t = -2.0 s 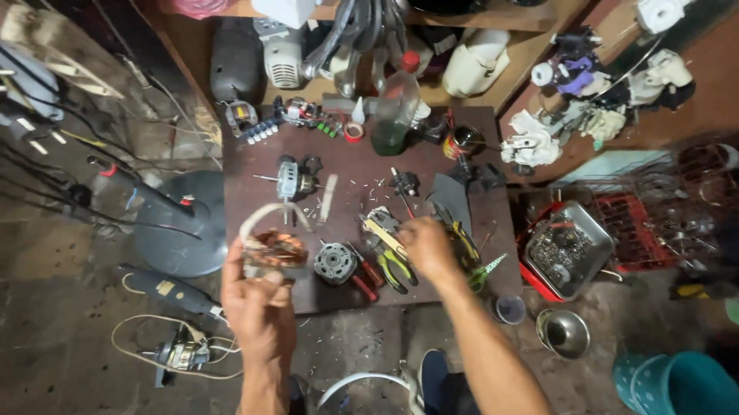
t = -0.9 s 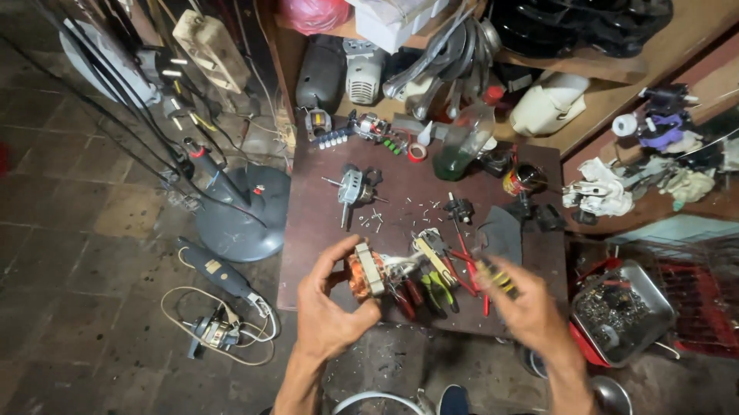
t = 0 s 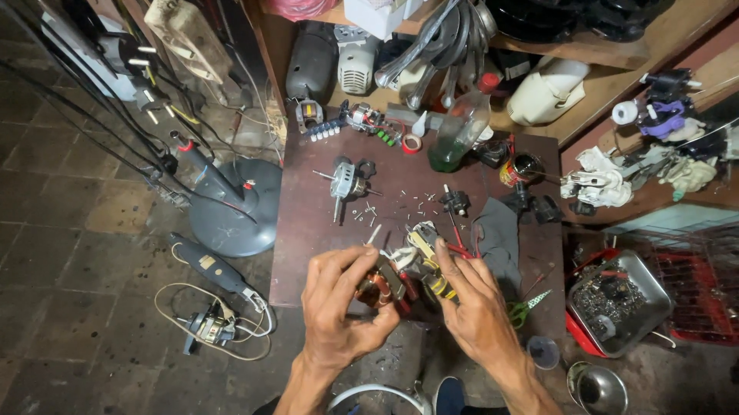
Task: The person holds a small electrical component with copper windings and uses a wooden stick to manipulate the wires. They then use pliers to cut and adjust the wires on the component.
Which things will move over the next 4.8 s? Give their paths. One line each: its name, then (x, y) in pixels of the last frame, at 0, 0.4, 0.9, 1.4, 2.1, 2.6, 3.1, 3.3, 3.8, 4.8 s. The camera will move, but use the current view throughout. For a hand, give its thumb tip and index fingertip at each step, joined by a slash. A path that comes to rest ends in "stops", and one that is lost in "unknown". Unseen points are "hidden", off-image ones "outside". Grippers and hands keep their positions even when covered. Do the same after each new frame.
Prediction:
motor stator with copper windings: (379, 282) (367, 279) (362, 272) (356, 265) (356, 255) (356, 249) (362, 264) (374, 258) (391, 246) (418, 270)
yellow and black cutting pliers: (433, 279) (422, 280) (416, 282) (408, 272) (395, 272) (475, 254) (479, 245) (483, 253) stops
white sleeved cable: (400, 255) (352, 248) (354, 244) (347, 250) (309, 248) stops
left hand: (377, 290)/(375, 254) (385, 287)/(382, 268) (382, 281)/(388, 277) (364, 264)/(381, 262) (357, 269)/(361, 238) (366, 278)/(349, 221) (353, 299)/(350, 232) (375, 295)/(353, 233) (403, 277)/(374, 217) (440, 316)/(397, 232)
right hand: (445, 295)/(445, 239) (425, 294)/(433, 246) (430, 303)/(423, 270) (413, 287)/(409, 281) (396, 286)/(395, 280) (470, 272)/(477, 263) (469, 251)/(485, 238) (433, 253)/(422, 235) (409, 270)/(411, 225) (444, 287)/(438, 245)

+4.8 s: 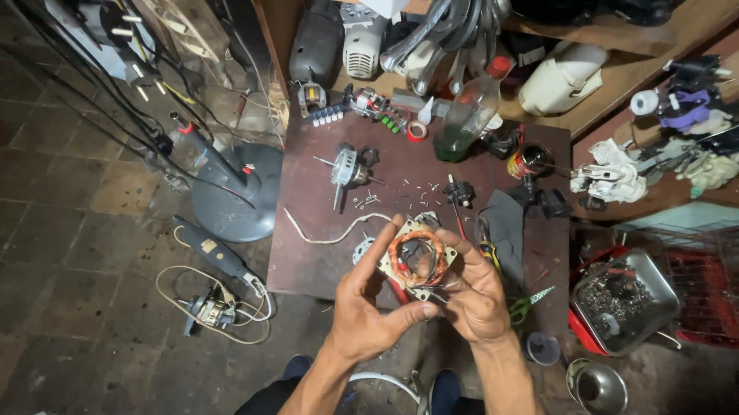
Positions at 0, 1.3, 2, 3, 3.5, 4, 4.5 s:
motor stator with copper windings: (416, 259) (404, 269) (416, 267) (401, 256) (411, 262) stops
left hand: (435, 307)/(394, 219) (447, 306)/(383, 226) (424, 302)/(410, 231) (410, 290)/(381, 222) (411, 293)/(402, 230) (416, 298)/(396, 229) (422, 297)/(395, 227)
right hand: (442, 277)/(438, 234) (437, 259)/(419, 232) (453, 278)/(441, 243) (459, 276)/(444, 255) (447, 275)/(438, 257) (456, 287)/(447, 270) (450, 288)/(443, 275)

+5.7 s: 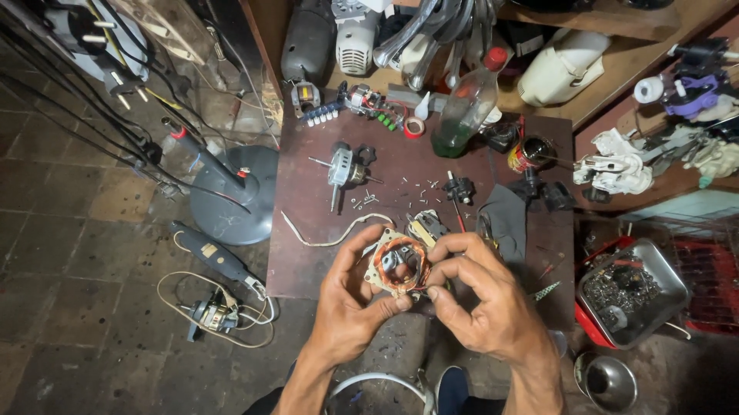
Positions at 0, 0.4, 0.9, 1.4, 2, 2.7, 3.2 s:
motor stator with copper windings: (398, 264) (395, 261) (380, 250) (393, 254) (391, 257) (396, 258) (397, 278)
left hand: (412, 300)/(384, 230) (410, 298)/(378, 227) (395, 280)/(366, 226) (412, 296)/(377, 226) (402, 295)/(372, 228) (404, 299)/(389, 233) (383, 313)/(408, 243)
right hand: (436, 289)/(435, 285) (433, 291)/(431, 267) (416, 275)/(414, 238) (420, 273)/(417, 229) (423, 275)/(420, 231) (421, 284)/(428, 246) (405, 324)/(424, 276)

